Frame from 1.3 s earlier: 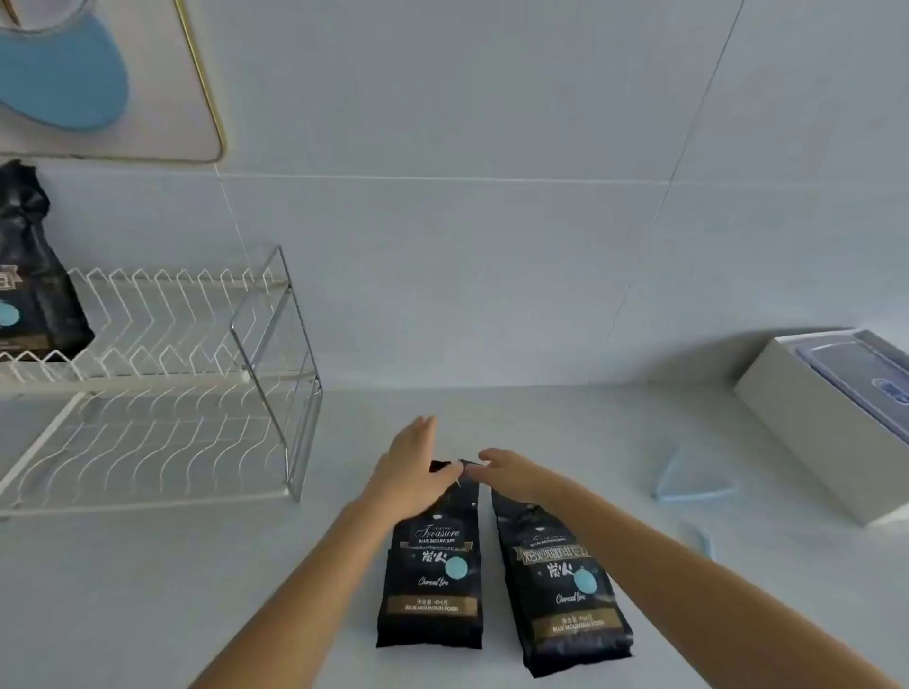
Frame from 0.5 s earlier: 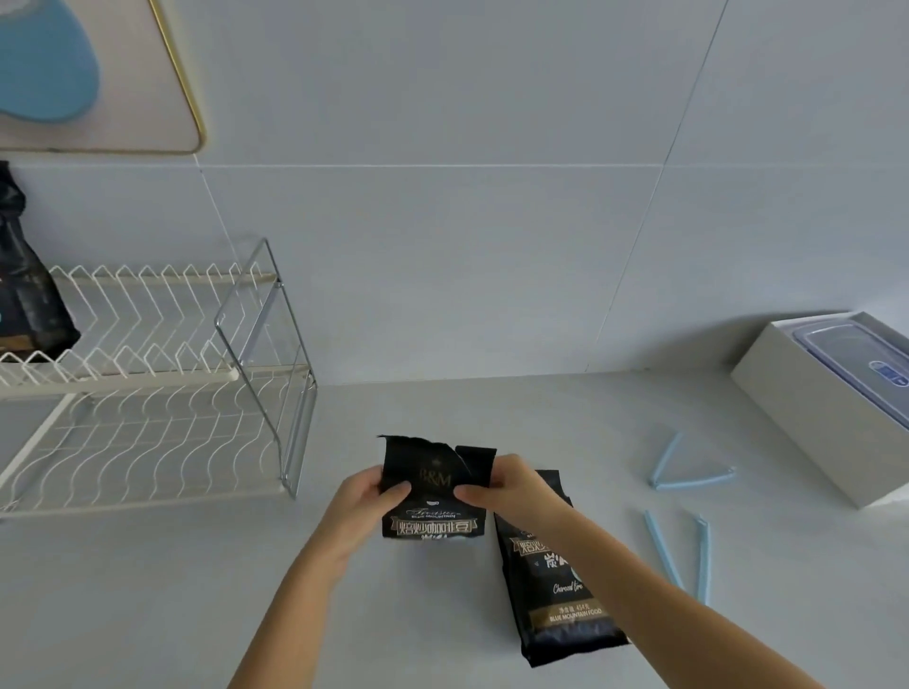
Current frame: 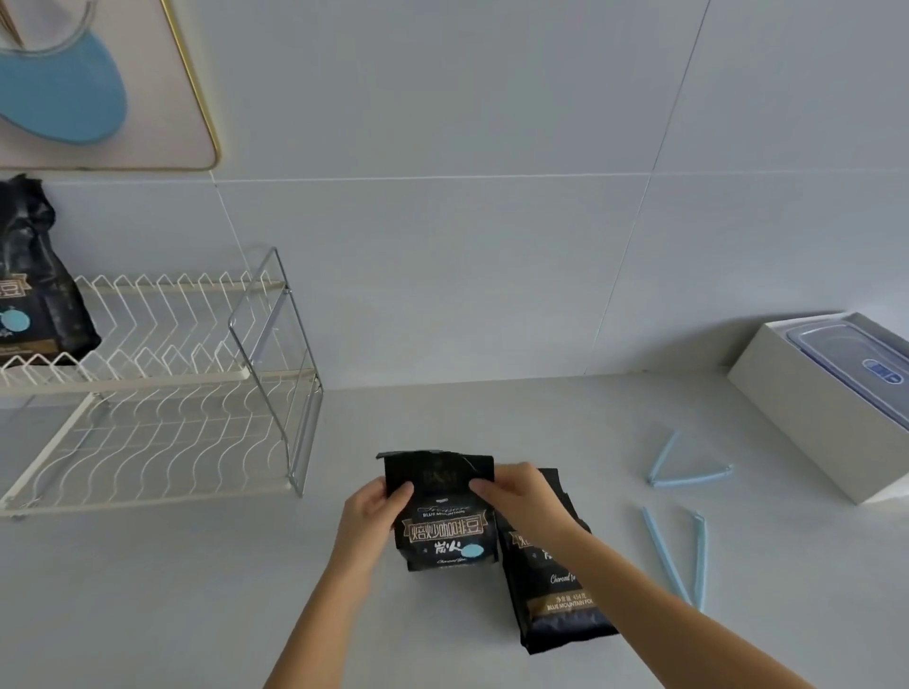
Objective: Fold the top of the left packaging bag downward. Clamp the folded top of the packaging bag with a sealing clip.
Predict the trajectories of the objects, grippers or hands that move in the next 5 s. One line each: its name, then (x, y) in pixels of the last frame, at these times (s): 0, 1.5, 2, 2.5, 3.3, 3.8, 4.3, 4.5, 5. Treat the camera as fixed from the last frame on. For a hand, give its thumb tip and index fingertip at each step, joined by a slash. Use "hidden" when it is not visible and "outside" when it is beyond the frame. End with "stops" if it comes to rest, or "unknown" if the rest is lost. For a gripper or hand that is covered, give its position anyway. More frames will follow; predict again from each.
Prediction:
black coffee bag: (443, 517) (445, 534) (447, 571) (453, 572) (456, 579) (455, 578) (453, 566) stops
light blue sealing clip: (682, 561) (682, 561) (682, 561) (682, 561) (682, 561) (682, 561) (682, 561) (679, 548) (543, 457)
left hand: (412, 492)/(418, 488) (397, 488)/(398, 472) (439, 540)/(434, 515) (442, 546)/(431, 532) (442, 537)/(444, 549) (440, 538)/(444, 547) (443, 541)/(440, 542) stops
right hand: (474, 485)/(499, 508) (471, 502)/(473, 459) (466, 551)/(462, 539) (469, 524)/(469, 535) (468, 529)/(480, 555) (479, 518)/(475, 537) (587, 491)/(581, 486) (657, 581)/(682, 565) (573, 499)/(566, 490)

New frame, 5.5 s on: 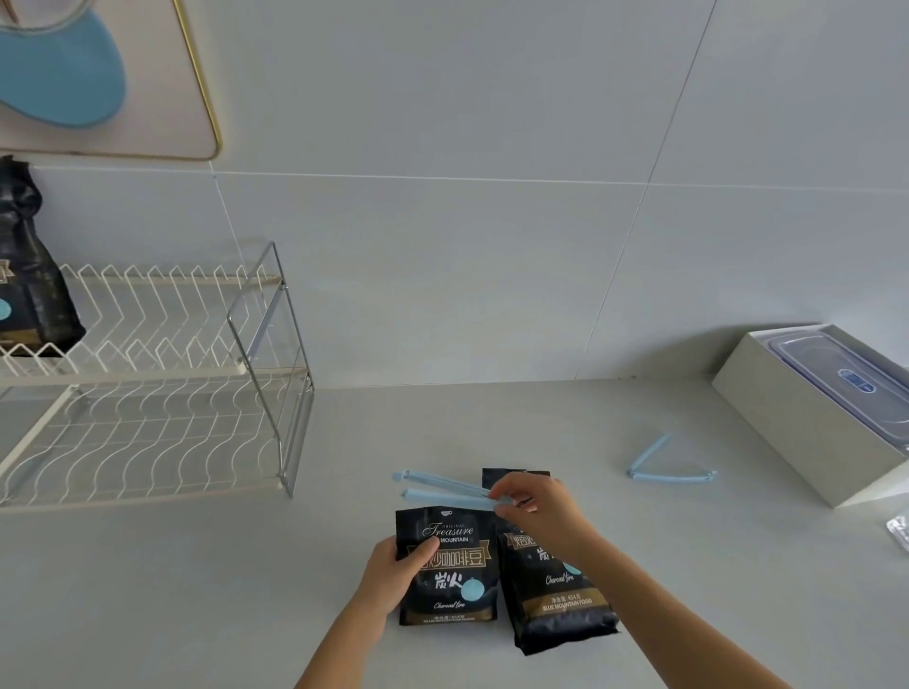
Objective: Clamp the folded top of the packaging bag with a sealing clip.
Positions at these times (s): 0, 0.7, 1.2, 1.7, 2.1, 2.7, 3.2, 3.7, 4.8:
black coffee bag: (447, 567) (447, 572) (447, 572) (447, 571) (447, 574) (446, 580) (444, 590) stops
light blue sealing clip: (449, 490) (446, 512) (441, 522) (437, 522) (429, 524) (407, 543) (426, 534) (430, 531) (434, 531)
left hand: (440, 539)/(439, 538) (438, 543)/(437, 539) (437, 545)/(437, 538) (437, 546)/(436, 537) (437, 551)/(435, 542) (429, 561)/(437, 545) (426, 564)/(422, 576) (412, 555)/(419, 543) (379, 528)/(380, 546)
right hand: (493, 507)/(486, 501) (492, 514)/(488, 500) (490, 518)/(483, 496) (484, 522)/(479, 500) (451, 527)/(443, 489) (399, 554)/(404, 524) (379, 534)/(383, 532) (383, 533)/(390, 525) (390, 525)/(393, 528)

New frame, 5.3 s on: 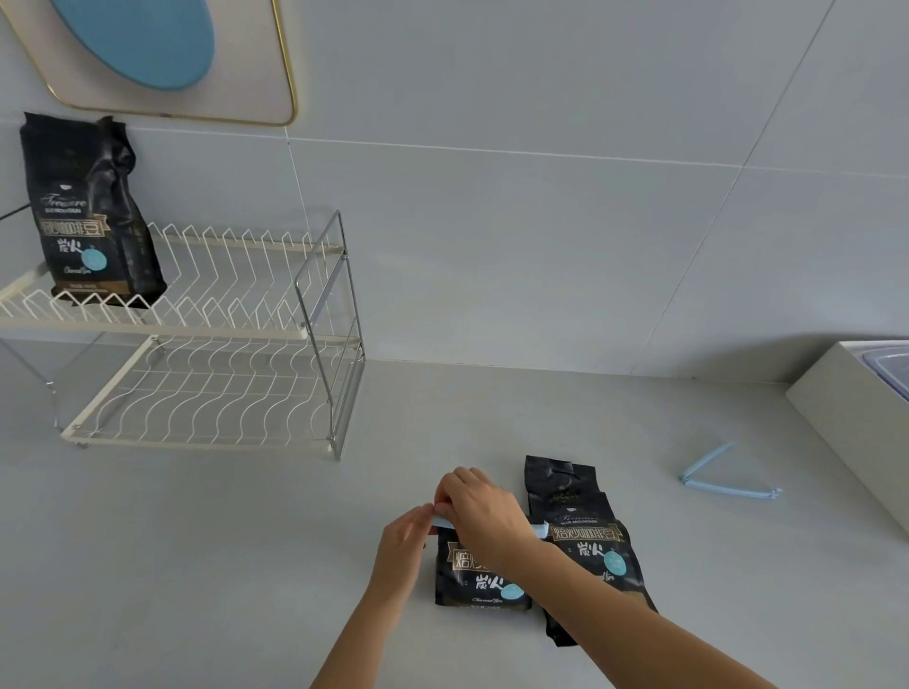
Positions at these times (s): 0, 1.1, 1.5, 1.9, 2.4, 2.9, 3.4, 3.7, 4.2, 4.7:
black coffee bag: (474, 574) (477, 573) (476, 576) (475, 569) (511, 568) (509, 563) (494, 571) (481, 567) (482, 566) (462, 552)
light blue sealing clip: (486, 527) (487, 532) (491, 536) (493, 534) (501, 534) (491, 532) (468, 556) (459, 543) (482, 545) (459, 534)
left hand: (431, 502)/(457, 519) (440, 516)/(459, 517) (444, 516)/(465, 514) (445, 519)/(464, 519) (529, 524)/(540, 504) (529, 524)/(525, 522) (510, 529)/(508, 533) (500, 525)/(495, 508) (501, 521)/(501, 518) (413, 526)/(424, 544)
right hand: (436, 496)/(442, 498) (443, 514)/(445, 511) (439, 515)/(449, 521) (444, 511)/(450, 520) (540, 497)/(516, 502) (539, 494)/(515, 497) (521, 510)/(513, 528) (509, 498)/(494, 515) (513, 510)/(501, 530) (519, 552)/(505, 531)

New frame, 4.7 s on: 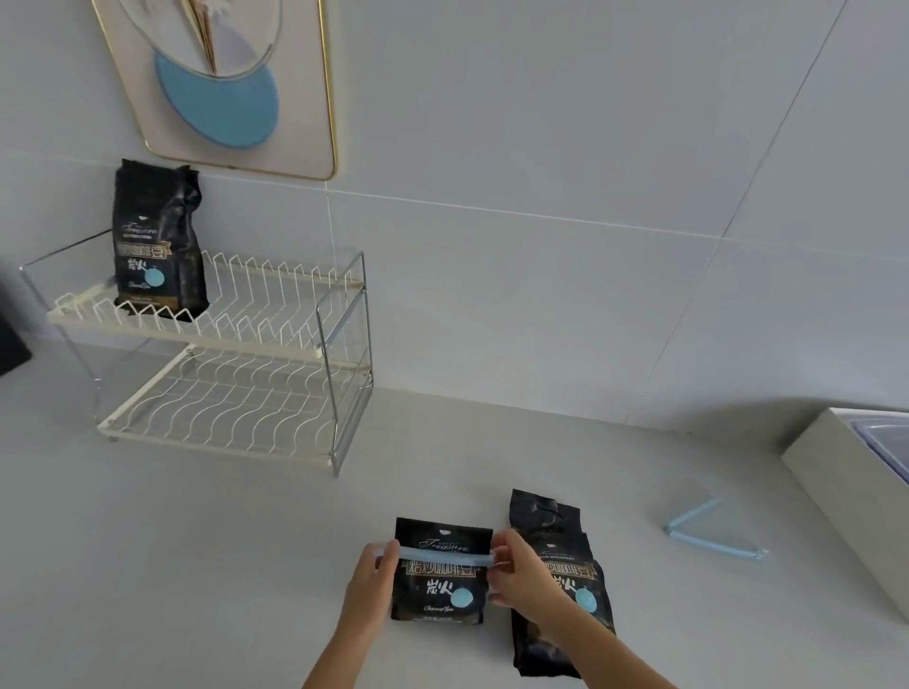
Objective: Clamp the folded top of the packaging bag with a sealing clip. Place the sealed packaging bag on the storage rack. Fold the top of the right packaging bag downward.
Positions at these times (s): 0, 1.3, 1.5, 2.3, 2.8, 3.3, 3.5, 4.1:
black coffee bag: (440, 574) (218, 241) (211, 235) (236, 278) stops
light blue sealing clip: (439, 555) (210, 215) (209, 214) (238, 260) stops
left hand: (395, 540)/(404, 560) (140, 234)/(146, 205) (150, 223)/(158, 201) (148, 211)/(142, 192) (284, 341)/(271, 295) (472, 465)/(460, 415) (524, 506)/(507, 475) (538, 527)/(535, 524)
right hand: (494, 578)/(482, 557) (261, 215)/(256, 213) (233, 220)/(239, 208) (217, 251)/(232, 231) (293, 346)/(279, 300) (508, 476)/(529, 451) (568, 513)/(588, 497) (565, 522)/(564, 532)

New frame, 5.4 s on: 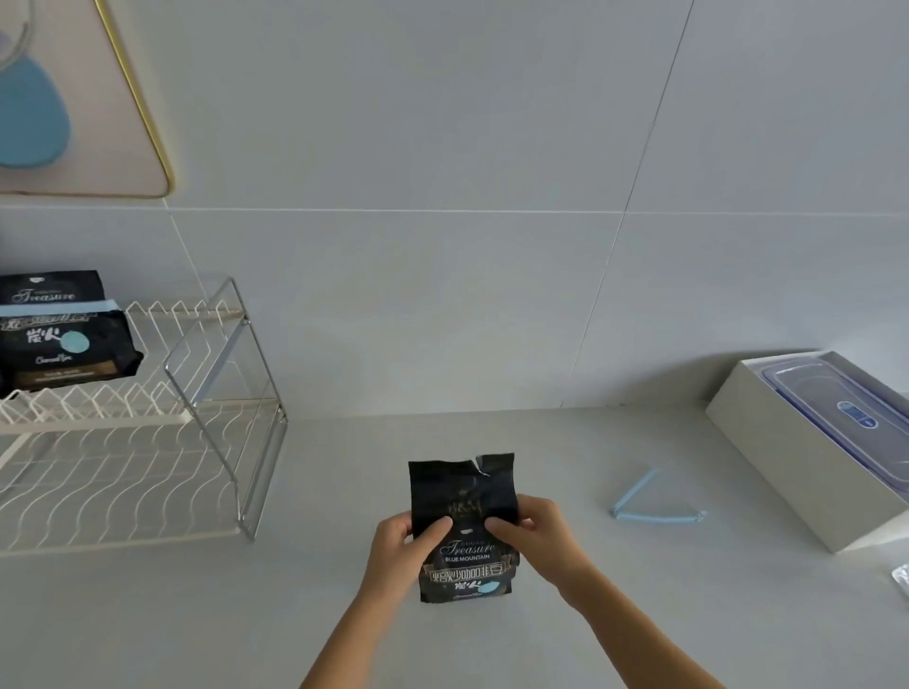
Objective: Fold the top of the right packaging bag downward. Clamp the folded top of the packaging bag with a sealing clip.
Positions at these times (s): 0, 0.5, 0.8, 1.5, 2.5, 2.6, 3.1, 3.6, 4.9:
black coffee bag: (464, 533) (463, 539) (465, 551) (469, 586) (472, 590) (470, 592) (470, 587) (472, 590) (473, 606)
light blue sealing clip: (648, 504) (648, 504) (648, 504) (648, 504) (648, 504) (648, 504) (636, 511) (585, 540) (469, 538)
left hand: (450, 523)/(451, 526) (424, 531)/(409, 503) (443, 536)/(438, 508) (459, 560)/(449, 542) (452, 552)/(450, 548) (452, 553)/(450, 547) (450, 545)/(451, 540) (453, 545)/(452, 542) (455, 567)/(452, 558)
right hand: (487, 526)/(482, 522) (492, 525)/(494, 504) (497, 514)/(496, 476) (489, 540)/(485, 538) (582, 549)/(575, 542) (601, 532)/(602, 523) (593, 535)/(595, 519) (589, 583)/(587, 567) (515, 537)/(500, 513)

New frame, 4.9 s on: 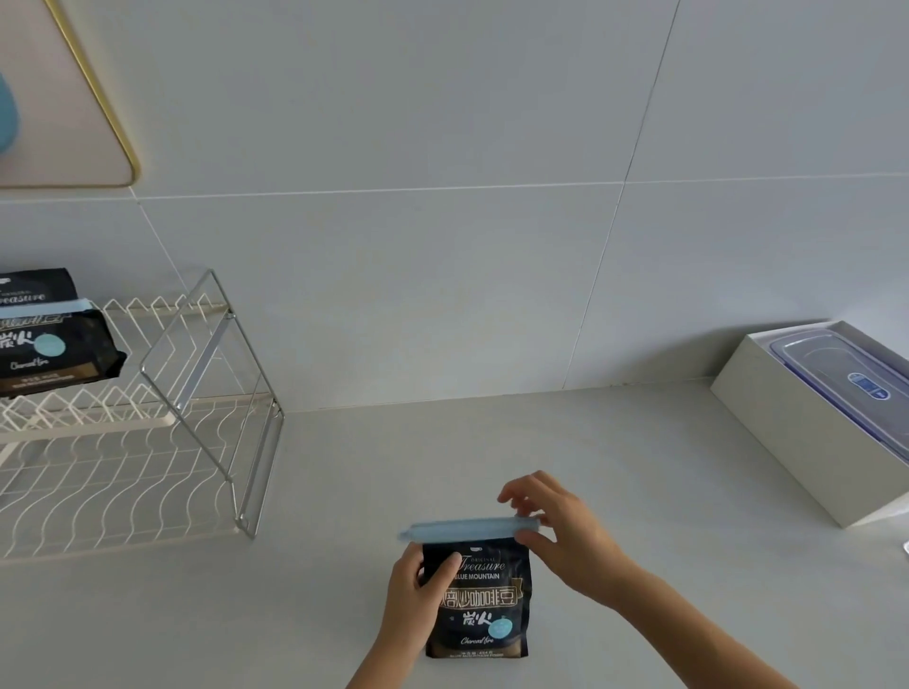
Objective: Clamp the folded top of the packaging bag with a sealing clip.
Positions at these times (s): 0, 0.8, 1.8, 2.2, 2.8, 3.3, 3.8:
light blue sealing clip: (470, 530) (480, 539) (467, 539) (456, 555) (463, 546) (466, 548) (471, 549)
left hand: (458, 559)/(454, 549) (457, 559)/(455, 544) (457, 560)/(451, 552) (460, 564)/(459, 550) (454, 567)/(452, 584) (426, 555)/(425, 544) (409, 557)/(414, 552)
right hand: (518, 527)/(501, 504) (526, 535)/(513, 517) (516, 541)/(503, 514) (464, 551)/(457, 524) (415, 536)/(417, 531) stops

